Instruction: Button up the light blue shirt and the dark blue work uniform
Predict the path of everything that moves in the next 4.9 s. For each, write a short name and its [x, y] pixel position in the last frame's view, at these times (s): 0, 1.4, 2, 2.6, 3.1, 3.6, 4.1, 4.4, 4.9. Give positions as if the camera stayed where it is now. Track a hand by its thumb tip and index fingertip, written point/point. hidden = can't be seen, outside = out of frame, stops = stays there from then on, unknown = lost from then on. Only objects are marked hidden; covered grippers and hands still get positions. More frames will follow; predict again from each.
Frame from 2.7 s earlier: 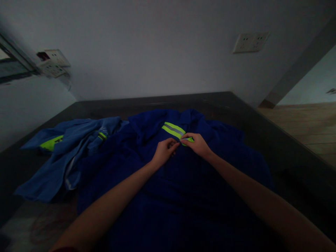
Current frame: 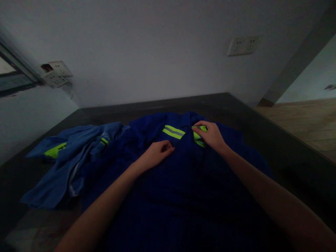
right hand: [193, 128]/[192, 128] [178, 150]/[179, 146] [179, 147]/[178, 147] [177, 148]/[177, 148] [179, 147]/[182, 149] [177, 148]/[178, 149] [179, 147]/[179, 148] [178, 149]/[178, 150] [177, 153]/[178, 154]

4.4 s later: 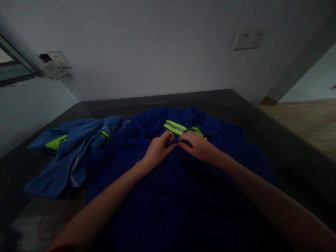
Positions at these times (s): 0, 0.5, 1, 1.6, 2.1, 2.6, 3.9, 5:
left hand: [176, 145]/[175, 141] [174, 147]/[176, 144] [174, 146]/[171, 146] [176, 148]/[175, 146] [165, 158]/[160, 158] [165, 158]/[164, 159] [165, 153]/[165, 155] [163, 154]/[161, 157]
right hand: [179, 144]/[178, 145] [178, 148]/[178, 149] [178, 147]/[179, 148] [185, 138]/[185, 138] [191, 132]/[191, 133] [169, 152]/[165, 151] [170, 155]/[170, 156] [167, 154]/[167, 154]

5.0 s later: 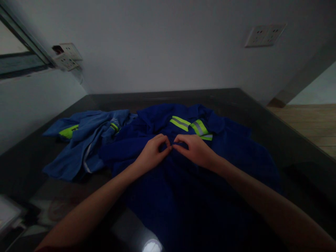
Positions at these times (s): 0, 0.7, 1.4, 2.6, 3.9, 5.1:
left hand: [171, 147]/[169, 149] [175, 148]/[176, 142] [174, 150]/[173, 147] [172, 145]/[172, 140] [168, 154]/[173, 148] [174, 160]/[175, 161]
right hand: [175, 146]/[174, 147] [176, 145]/[175, 146] [178, 144]/[178, 145] [188, 131]/[187, 132] [180, 149]/[170, 146] [181, 158]/[179, 159]

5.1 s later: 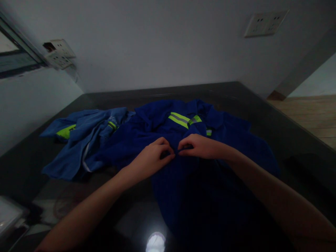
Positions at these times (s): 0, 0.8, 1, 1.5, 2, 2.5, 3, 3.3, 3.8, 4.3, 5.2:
left hand: [173, 156]/[174, 157] [173, 147]/[171, 152] [172, 145]/[170, 149] [171, 149]/[171, 153] [172, 148]/[171, 152] [173, 151]/[176, 143] [173, 147]/[172, 149] [173, 148]/[174, 145] [173, 161]/[175, 162] [170, 152]/[171, 151] [173, 149]/[171, 146]
right hand: [180, 154]/[178, 156] [177, 146]/[177, 148] [177, 146]/[177, 148] [177, 146]/[177, 147] [175, 146]/[175, 149] [176, 147]/[177, 150] [177, 147]/[176, 151] [178, 147]/[179, 151] [189, 135]/[193, 137] [197, 135]/[200, 138] [190, 138]/[187, 135]

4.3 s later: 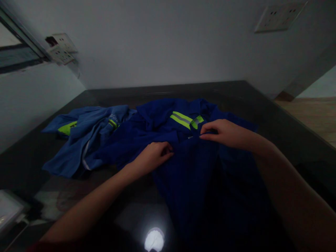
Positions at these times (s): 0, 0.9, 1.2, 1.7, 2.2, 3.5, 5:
left hand: [171, 153]/[172, 152] [174, 151]/[172, 148] [176, 154]/[175, 148] [173, 152]/[174, 151] [175, 151]/[172, 154] [175, 151]/[176, 152] [154, 137]/[152, 131]
right hand: [200, 137]/[203, 140] [192, 140]/[190, 136] [184, 152]/[184, 150] [181, 153]/[182, 152] [180, 154]/[181, 156] [182, 149]/[181, 151] [261, 109]/[265, 114]

